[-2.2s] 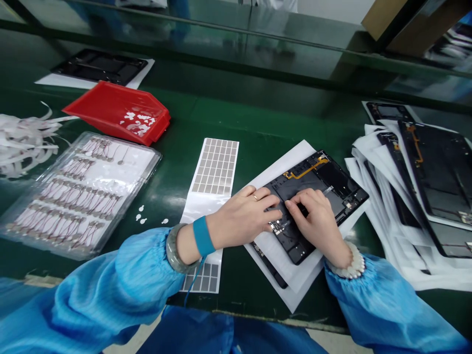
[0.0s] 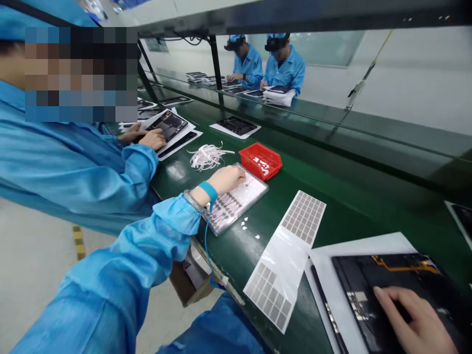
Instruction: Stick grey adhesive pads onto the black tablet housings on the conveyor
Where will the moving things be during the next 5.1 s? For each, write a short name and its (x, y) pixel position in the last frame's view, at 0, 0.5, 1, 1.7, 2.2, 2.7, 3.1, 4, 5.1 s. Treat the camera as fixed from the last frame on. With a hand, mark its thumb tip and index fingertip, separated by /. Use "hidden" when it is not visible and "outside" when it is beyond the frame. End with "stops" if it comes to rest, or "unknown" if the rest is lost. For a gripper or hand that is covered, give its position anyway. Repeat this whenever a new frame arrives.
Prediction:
small round wired component: hidden hidden (258, 213) (250, 209) (252, 212) (251, 208) (252, 206) (274, 213) outside
left hand: (246, 180)/(245, 183) (257, 179)/(254, 175) (255, 215)/(259, 213) (248, 210)/(250, 211) (252, 213)/(251, 213) (250, 209)/(249, 214) (251, 211)/(248, 209) (255, 200)/(265, 187) (345, 322)/(352, 329)
right hand: (376, 300)/(378, 299) (379, 285)/(383, 290) (259, 210)/(254, 219) (251, 212)/(249, 216) (256, 210)/(252, 214) (255, 207)/(251, 211) (255, 205)/(255, 213) (274, 212)/(275, 222) outside

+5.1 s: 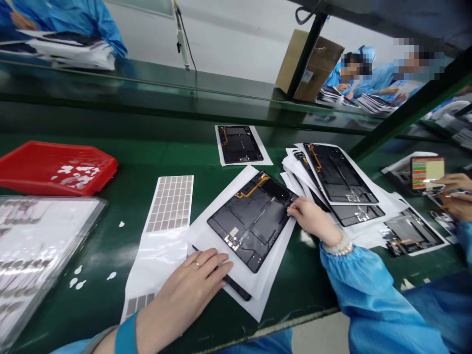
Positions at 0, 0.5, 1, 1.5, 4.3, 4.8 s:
black tablet housing on white liner: (252, 219) (252, 219) (252, 219) (250, 224) (173, 155) (173, 155)
black tablet housing on white liner: (240, 144) (240, 144) (240, 144) (240, 144) (257, 218) (247, 226)
left hand: (223, 273)/(234, 268) (222, 274)/(234, 268) (221, 271)/(243, 258) (221, 275)/(240, 261) (124, 294)/(141, 279) (145, 317)/(132, 277)
right hand: (289, 208)/(290, 214) (285, 208)/(288, 205) (287, 209)/(289, 201) (281, 184)/(283, 188) (280, 213)/(288, 194) (234, 290)/(233, 269)

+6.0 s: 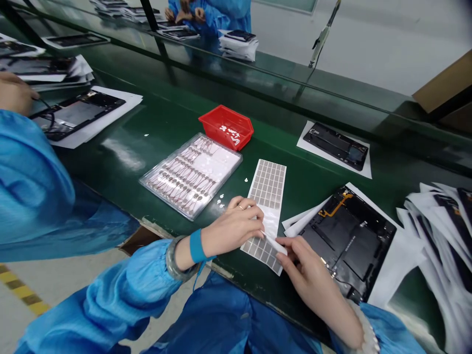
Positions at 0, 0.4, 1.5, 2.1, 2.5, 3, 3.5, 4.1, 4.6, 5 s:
grey adhesive pad: hidden (273, 240) (326, 257) (320, 255) stops
left hand: (265, 234)/(260, 236) (272, 240)/(266, 232) (314, 257)/(319, 263) (313, 256)/(318, 262) (313, 256)/(318, 261) (315, 258)/(322, 260) (321, 265)/(321, 258) (322, 264)/(321, 260) (322, 265)/(320, 255) (319, 273)/(311, 254)
right hand: (278, 253)/(275, 243) (277, 242)/(277, 244) (331, 249)/(334, 258) (327, 250)/(329, 259) (327, 250)/(328, 259) (326, 250)/(327, 259) (338, 237)/(335, 236) stops

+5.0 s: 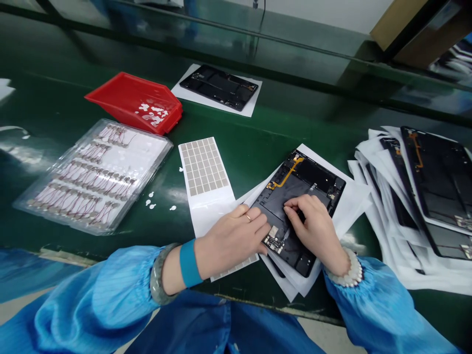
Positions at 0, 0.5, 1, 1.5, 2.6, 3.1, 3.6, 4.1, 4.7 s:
small round wired component: hidden hidden hidden (131, 179) (131, 207) (128, 191) (133, 183) (236, 224) (337, 197)
left hand: (269, 250)/(261, 232) (263, 256)/(263, 218) (128, 135)/(125, 137) (127, 178)/(121, 179) (121, 216)/(133, 210) (117, 199)/(131, 188) (89, 175)/(100, 165) (234, 224)/(232, 238) (276, 255)/(275, 266)

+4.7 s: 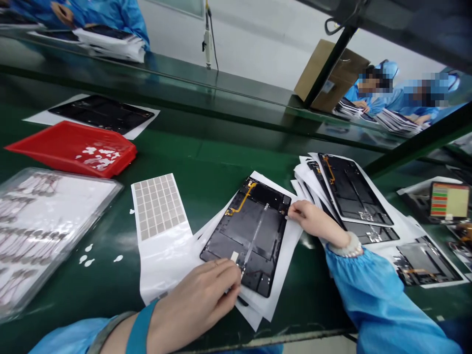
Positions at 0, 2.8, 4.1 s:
black tablet housing on white liner: (247, 234) (224, 148) (176, 136)
left hand: (236, 284)/(236, 296) (59, 183)/(54, 180) (10, 244)/(35, 236)
right hand: (292, 213)/(291, 220) (233, 136)/(238, 140) outside/(51, 231)

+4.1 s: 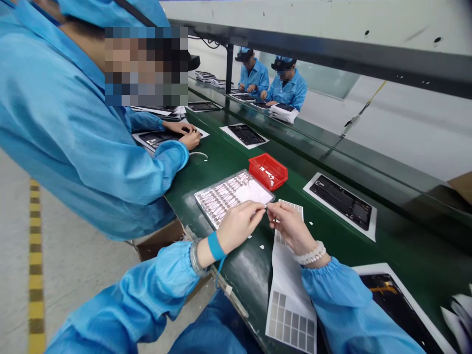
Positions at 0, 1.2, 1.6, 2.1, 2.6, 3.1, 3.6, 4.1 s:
black tablet housing on white liner: (391, 310) (391, 310) (391, 310) (391, 310) (391, 310) (404, 334) (397, 259) (393, 225)
small round wired component: (266, 207) (288, 216) (335, 284) outside outside hidden hidden hidden
left hand: (263, 210)/(264, 211) (257, 203)/(266, 191) (336, 286)/(329, 294) (339, 337)/(344, 345) (341, 337)/(346, 345) (327, 331)/(343, 345) outside/(343, 350) (324, 350)/(338, 345)
right hand: (267, 204)/(271, 213) (291, 213)/(290, 220) (338, 283)/(337, 293) outside outside (433, 329)/(434, 329) unknown

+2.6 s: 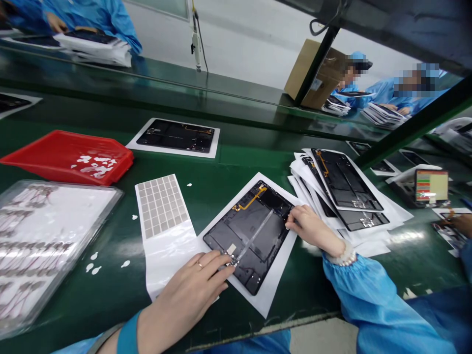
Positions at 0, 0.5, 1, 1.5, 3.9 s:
black tablet housing on white liner: (251, 235) (251, 236) (252, 180) (252, 143) (252, 143)
left hand: (224, 276)/(235, 271) (220, 278)/(235, 273) (227, 292)/(236, 276) (226, 290)/(233, 275) (166, 311)/(150, 275)
right hand: (288, 222)/(290, 225) (286, 197)/(288, 195) unknown

